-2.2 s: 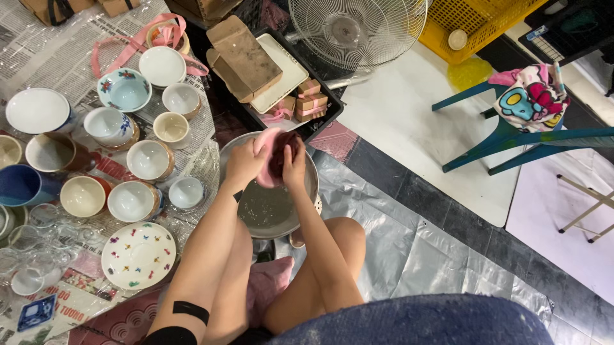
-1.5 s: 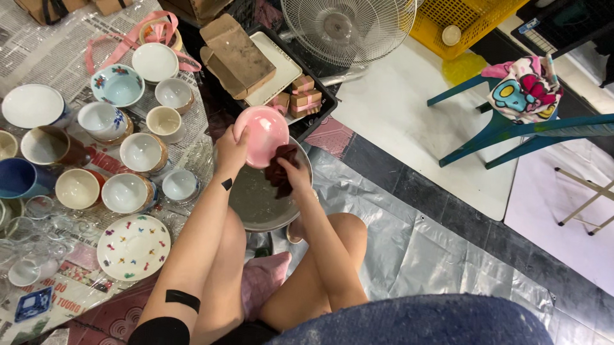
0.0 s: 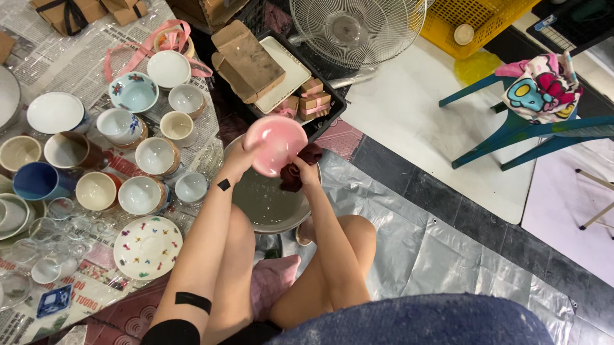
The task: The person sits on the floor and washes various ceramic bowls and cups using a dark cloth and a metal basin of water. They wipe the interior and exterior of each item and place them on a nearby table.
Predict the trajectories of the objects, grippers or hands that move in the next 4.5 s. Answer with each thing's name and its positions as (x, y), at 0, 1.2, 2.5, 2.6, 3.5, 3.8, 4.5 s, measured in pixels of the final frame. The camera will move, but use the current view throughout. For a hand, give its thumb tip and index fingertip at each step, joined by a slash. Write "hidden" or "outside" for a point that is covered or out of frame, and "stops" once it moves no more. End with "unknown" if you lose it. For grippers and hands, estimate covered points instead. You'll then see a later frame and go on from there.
pink ceramic plate: (275, 146) (275, 147) (264, 131) (266, 135) (270, 138) (264, 137) (248, 132)
dark maroon cloth: (298, 168) (293, 169) (292, 176) (292, 177) (292, 177) (288, 178) (286, 185)
left hand: (262, 146)/(261, 140) (267, 135)/(261, 130) (247, 131)/(255, 135) (249, 134)/(256, 137) (251, 134)/(257, 138) (247, 131)/(249, 133) (236, 131)/(241, 130)
right hand: (292, 157)/(296, 155) (290, 156)/(293, 153) (288, 160)/(298, 153) (288, 159)/(294, 151) (298, 151)/(299, 151) (291, 157)/(300, 146) (279, 167)/(294, 158)

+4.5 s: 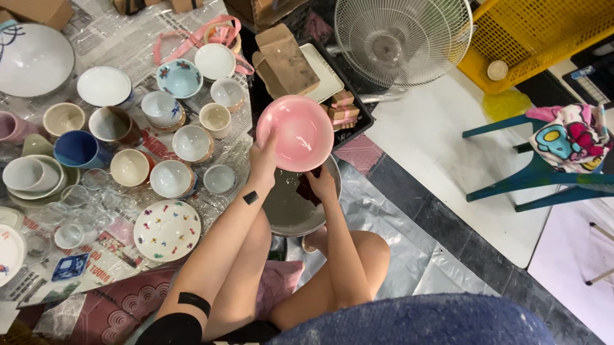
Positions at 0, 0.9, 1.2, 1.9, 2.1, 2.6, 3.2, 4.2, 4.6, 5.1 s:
pink ceramic plate: (296, 133) (127, 26) (130, 39) (143, 51) (142, 50) (134, 53) stops
dark maroon cloth: (309, 188) (295, 183) (290, 181) (287, 182) (287, 183) (288, 182) (294, 180) (288, 205) (323, 160) (305, 159)
light blue floral bowl: (178, 79) (178, 79) (178, 79) (178, 79) (178, 79) (191, 79) (182, 39) (310, 149) (303, 156) (310, 154)
left hand: (275, 129)/(279, 129) (118, 35)/(122, 32) (134, 34)/(135, 34) (145, 46)/(146, 49) (158, 53)/(156, 54) (174, 95)/(169, 90) (166, 58)/(152, 41) (292, 150)/(291, 134) (287, 152)/(286, 140) (293, 153)/(294, 145)
right hand: (305, 169)/(320, 163) (290, 174)/(303, 162) (285, 180)/(296, 168) (284, 186)/(292, 172) (284, 186)/(291, 173) (285, 186)/(292, 174) (292, 169)/(309, 161) (284, 193)/(292, 189) (325, 156)/(331, 150) (305, 165)/(312, 156)

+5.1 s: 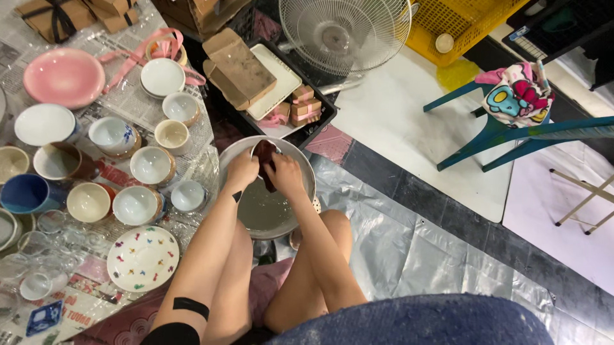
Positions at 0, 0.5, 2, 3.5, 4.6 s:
dark maroon cloth: (266, 161) (288, 169) (300, 172) (298, 167) (278, 179)
light blue floral bowl: (262, 155) (260, 164) (280, 168) (260, 149) (279, 160)
left hand: (253, 157)/(254, 149) (249, 160)/(250, 149) (271, 162)/(272, 150) (253, 146)/(252, 139) (270, 159)/(267, 154)
right hand: (266, 166)/(272, 157) (297, 164)/(304, 161) (303, 163)/(302, 162) (312, 157)/(308, 154) (288, 160)/(296, 152)

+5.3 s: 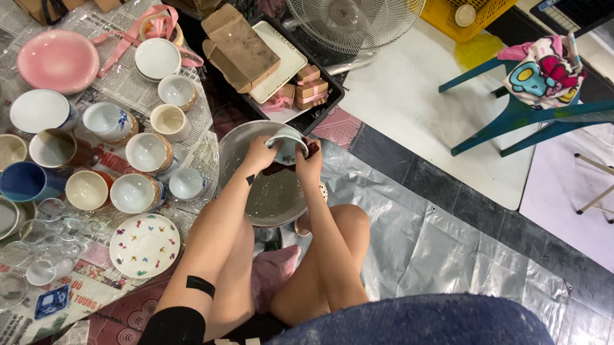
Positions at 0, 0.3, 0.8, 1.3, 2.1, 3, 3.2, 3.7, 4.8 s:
dark maroon cloth: (283, 165) (282, 156) (275, 164) (287, 186) (281, 191) (274, 181) (273, 179) (277, 177) (280, 180)
light blue floral bowl: (287, 149) (276, 161) (275, 138) (265, 137) (168, 70) (110, 82) (99, 84) stops
left hand: (281, 144)/(278, 144) (267, 155)/(268, 156) (265, 135)/(260, 135) (251, 137)/(246, 125) (164, 81)/(147, 68) (98, 87)/(85, 89) (94, 77)/(77, 75) (150, 75)/(130, 71) (178, 79)/(128, 38)
right hand: (297, 143)/(304, 143) (283, 163)/(286, 148) (285, 142)/(294, 143) (276, 175)/(286, 168) (270, 182)/(278, 172) (268, 177)/(277, 169) (268, 177)/(277, 168) (272, 174)/(281, 165) (276, 173)/(285, 166)

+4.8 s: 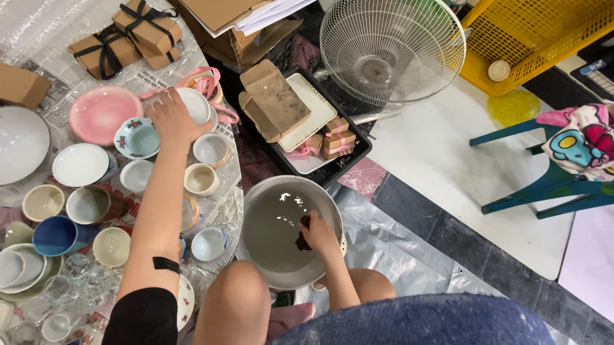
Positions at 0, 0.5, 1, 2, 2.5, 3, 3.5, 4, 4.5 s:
dark maroon cloth: (304, 233) (309, 227) (307, 226) (308, 211) (311, 205) (312, 206) (320, 204) (308, 221) (319, 213)
small white saucer: (192, 105) (206, 108) (324, 201) (301, 197) (307, 193) (299, 226) (306, 191) (301, 211) hidden
left hand: (211, 127)/(168, 89) (230, 119)/(179, 90) (321, 193)/(318, 186) (307, 188)/(312, 186) (302, 188)/(305, 184) (294, 207)/(297, 201) (299, 183)/(299, 180) (312, 201)/(300, 190) (319, 181)/(283, 182)
right hand: (300, 225)/(310, 217) (304, 220)/(315, 204) (297, 236)/(302, 225) (316, 206)/(321, 189) (305, 204)/(317, 194) (303, 201)/(312, 190) (335, 190)/(323, 186) (302, 215)/(311, 205) (310, 212)/(320, 205)

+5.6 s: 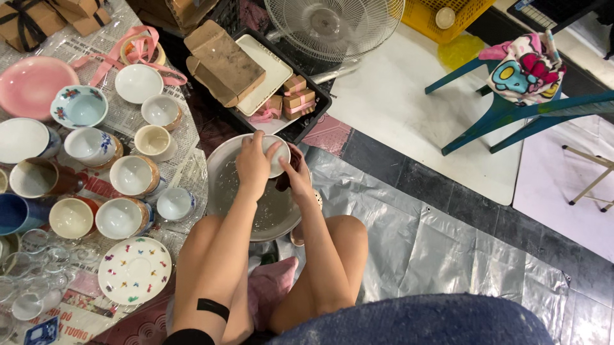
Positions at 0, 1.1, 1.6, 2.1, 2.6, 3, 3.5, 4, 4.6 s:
dark maroon cloth: (289, 169) (265, 184) (266, 185) (262, 190) (265, 189) (270, 187) (277, 156) (273, 150) (279, 178)
small white saucer: (272, 156) (69, 98) (69, 106) stops
small white saucer: (139, 83) (139, 83) (139, 83) (139, 83) (145, 80) (133, 50) (254, 165) (252, 166) (249, 173)
left hand: (277, 144)/(262, 136) (52, 99)/(53, 103) (57, 112)/(56, 117) (137, 93)/(113, 83) (137, 86)/(124, 78) (132, 63)/(125, 59) (251, 151)/(251, 154) (253, 152)/(256, 151) (245, 167)/(241, 166)
right hand: (283, 159)/(287, 146) (256, 182)/(266, 170) (257, 182)/(266, 173) (253, 188)/(263, 178) (258, 184)/(267, 177) (262, 177)/(281, 169) (279, 146)/(291, 135) (262, 152)/(277, 142) (278, 164)/(287, 163)

